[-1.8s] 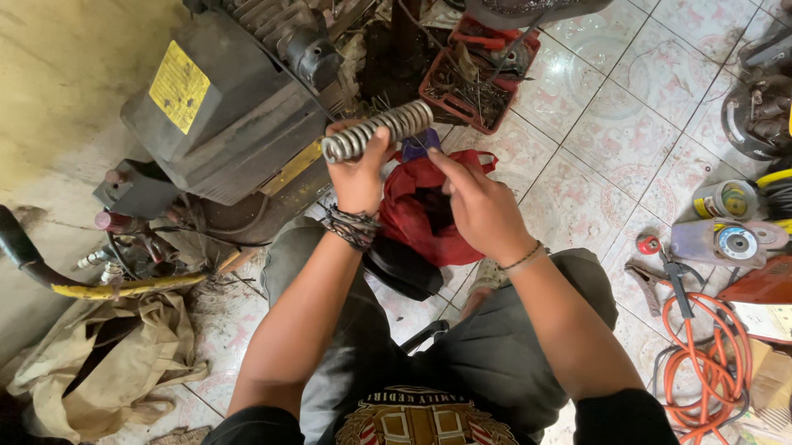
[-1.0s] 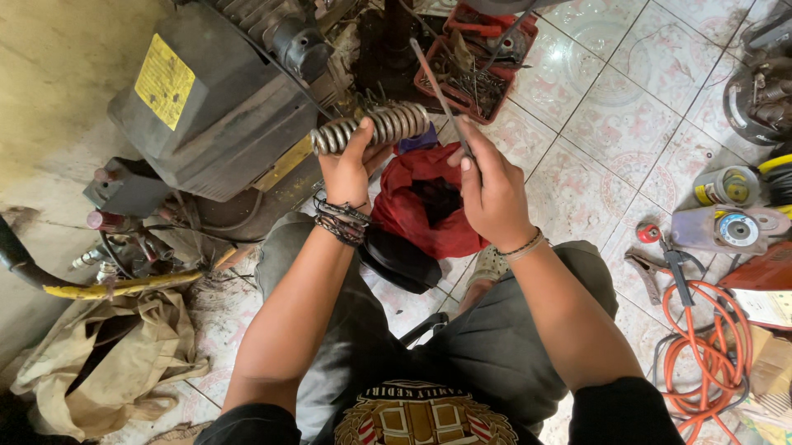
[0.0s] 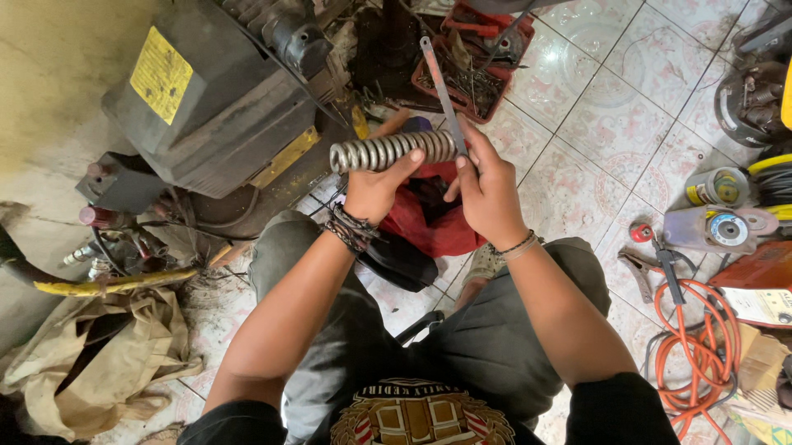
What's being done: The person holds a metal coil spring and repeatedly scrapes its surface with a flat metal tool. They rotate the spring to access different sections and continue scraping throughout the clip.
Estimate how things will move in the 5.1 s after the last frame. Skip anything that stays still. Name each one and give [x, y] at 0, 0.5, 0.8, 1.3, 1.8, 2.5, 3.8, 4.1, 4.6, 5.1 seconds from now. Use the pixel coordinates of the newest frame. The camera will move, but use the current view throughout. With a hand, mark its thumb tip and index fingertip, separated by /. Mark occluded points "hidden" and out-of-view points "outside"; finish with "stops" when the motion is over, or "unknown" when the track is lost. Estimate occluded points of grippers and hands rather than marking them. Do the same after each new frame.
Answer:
silver metal coil spring: [392, 152] [389, 150] [396, 149] [384, 136] [364, 131] [365, 130] [384, 140] [395, 146] [374, 133] [356, 131]
flat metal hacksaw blade: [444, 99] [429, 110] [432, 113] [422, 127] [417, 124] [419, 127] [417, 119] [418, 121] [411, 116] [409, 125]
left hand: [422, 151]/[404, 114] [403, 130]/[400, 137] [424, 151]/[420, 151] [412, 140]/[400, 143] [385, 133]/[382, 137] [385, 133]/[383, 134] [409, 143]/[403, 167] [421, 148]/[408, 168] [398, 127]/[395, 131] [379, 126]/[375, 123]
right hand: [463, 161]/[457, 117] [452, 165]/[443, 124] [459, 165]/[445, 125] [457, 174]/[436, 140] [455, 178]/[434, 143] [456, 175]/[434, 135] [448, 171]/[430, 133] [451, 172]/[433, 131] [446, 174]/[426, 128] [448, 179]/[423, 142]

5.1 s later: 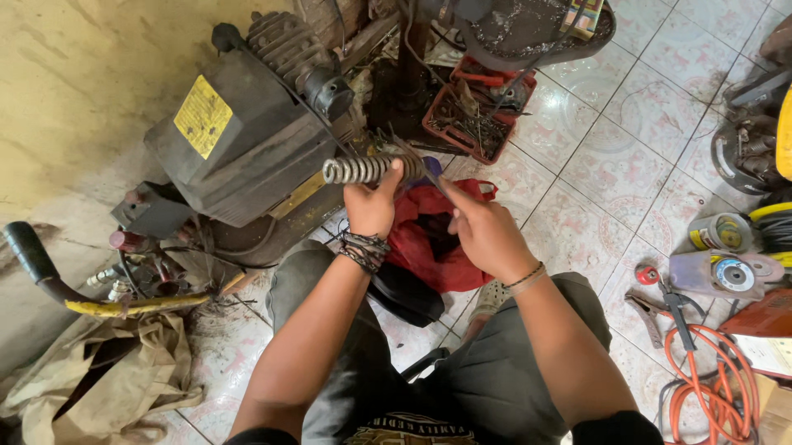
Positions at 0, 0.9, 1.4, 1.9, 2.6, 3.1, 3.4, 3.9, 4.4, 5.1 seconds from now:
silver metal coil spring: [372, 171] [385, 171] [387, 175] [393, 177] [380, 174] [376, 169] [396, 181] [388, 178] [392, 174] [394, 181]
left hand: [394, 167]/[389, 164] [403, 168]/[401, 172] [404, 174]/[402, 176] [424, 171]/[413, 166] [410, 163]/[398, 158] [400, 155]/[391, 153] [427, 179]/[415, 175] [414, 173]/[401, 169] [416, 169]/[402, 162] [416, 180]/[407, 178]

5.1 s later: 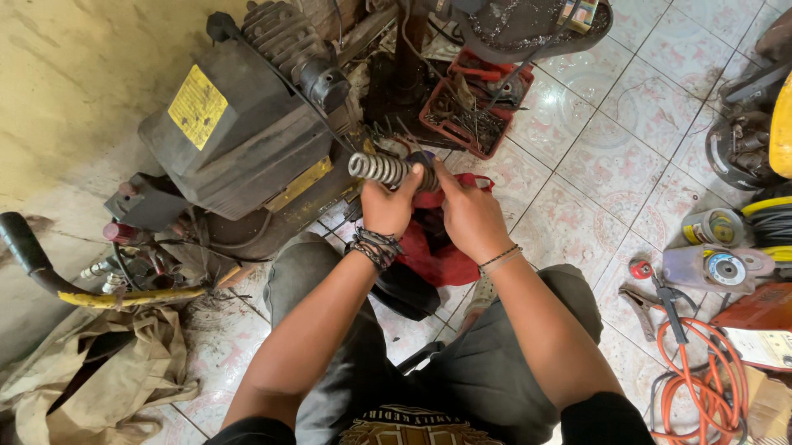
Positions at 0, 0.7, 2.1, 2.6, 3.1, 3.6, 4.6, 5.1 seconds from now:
left hand: [413, 171]/[404, 170] [416, 168]/[411, 172] [403, 161]/[399, 163] [417, 173]/[409, 179] [408, 167]/[400, 166] [400, 163]/[392, 166] [409, 170]/[404, 171] [404, 156]/[393, 159]

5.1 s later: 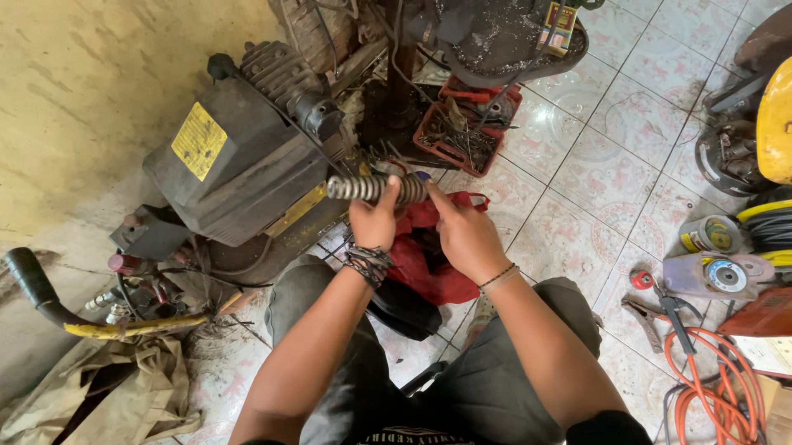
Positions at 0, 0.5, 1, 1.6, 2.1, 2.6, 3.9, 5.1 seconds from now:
silver metal coil spring: [376, 189] [375, 190] [380, 192] [393, 200] [388, 196] [389, 195] [388, 193] [398, 200]
left hand: [399, 179]/[389, 182] [394, 177]/[389, 184] [405, 179]/[402, 189] [415, 189]/[408, 197] [409, 189]/[407, 198] [409, 182]/[405, 187] [417, 176]/[407, 186] [421, 196]/[412, 199]

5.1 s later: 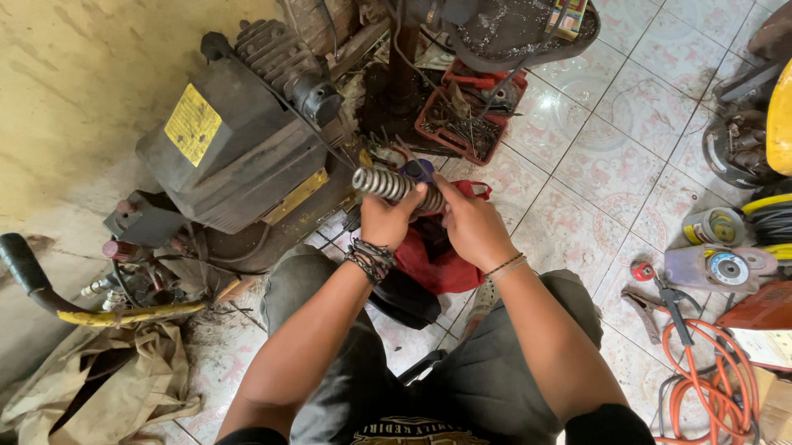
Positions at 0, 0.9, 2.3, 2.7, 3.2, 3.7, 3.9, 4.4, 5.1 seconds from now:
left hand: [421, 186]/[411, 188] [410, 178]/[406, 187] [418, 185]/[410, 186] [426, 187]/[419, 191] [416, 184]/[406, 187] [408, 177]/[399, 175] [414, 177]/[404, 177] [420, 186]/[413, 184] [406, 176]/[400, 183]

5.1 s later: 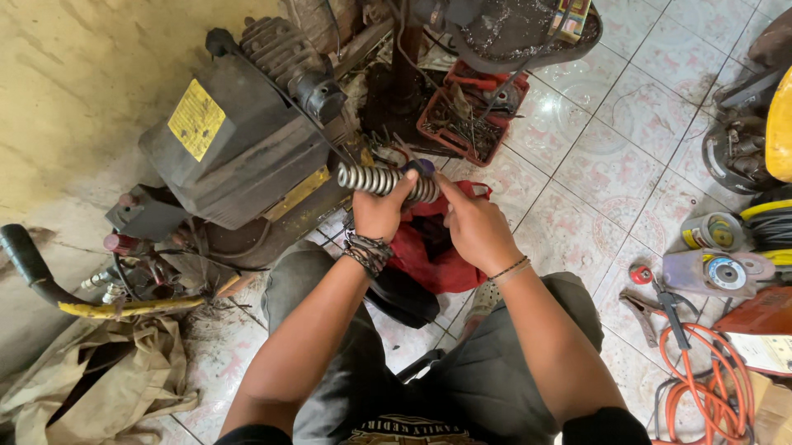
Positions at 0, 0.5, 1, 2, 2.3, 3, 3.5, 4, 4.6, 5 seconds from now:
silver metal coil spring: [387, 183] [394, 191] [395, 187] [408, 197] [401, 188] [389, 186] [389, 189] [396, 190] [388, 187] [391, 184]
flat metal hacksaw blade: [421, 167] [421, 170] [424, 173] [424, 179] [420, 178] [429, 182] [425, 181] [423, 176] stops
left hand: [408, 176]/[401, 183] [420, 179]/[413, 186] [420, 185]/[413, 188] [436, 191]/[428, 198] [417, 186]/[409, 193] [415, 184]/[399, 190] [416, 181]/[402, 180] [425, 188]/[418, 192] [414, 178]/[406, 188] [415, 188]/[413, 188]
right hand: [457, 213]/[435, 175] [453, 212]/[434, 175] [455, 214]/[437, 179] [457, 220]/[439, 188] [460, 222]/[440, 193] [457, 218]/[436, 191] [454, 220]/[436, 194] [457, 217]/[436, 184] stops

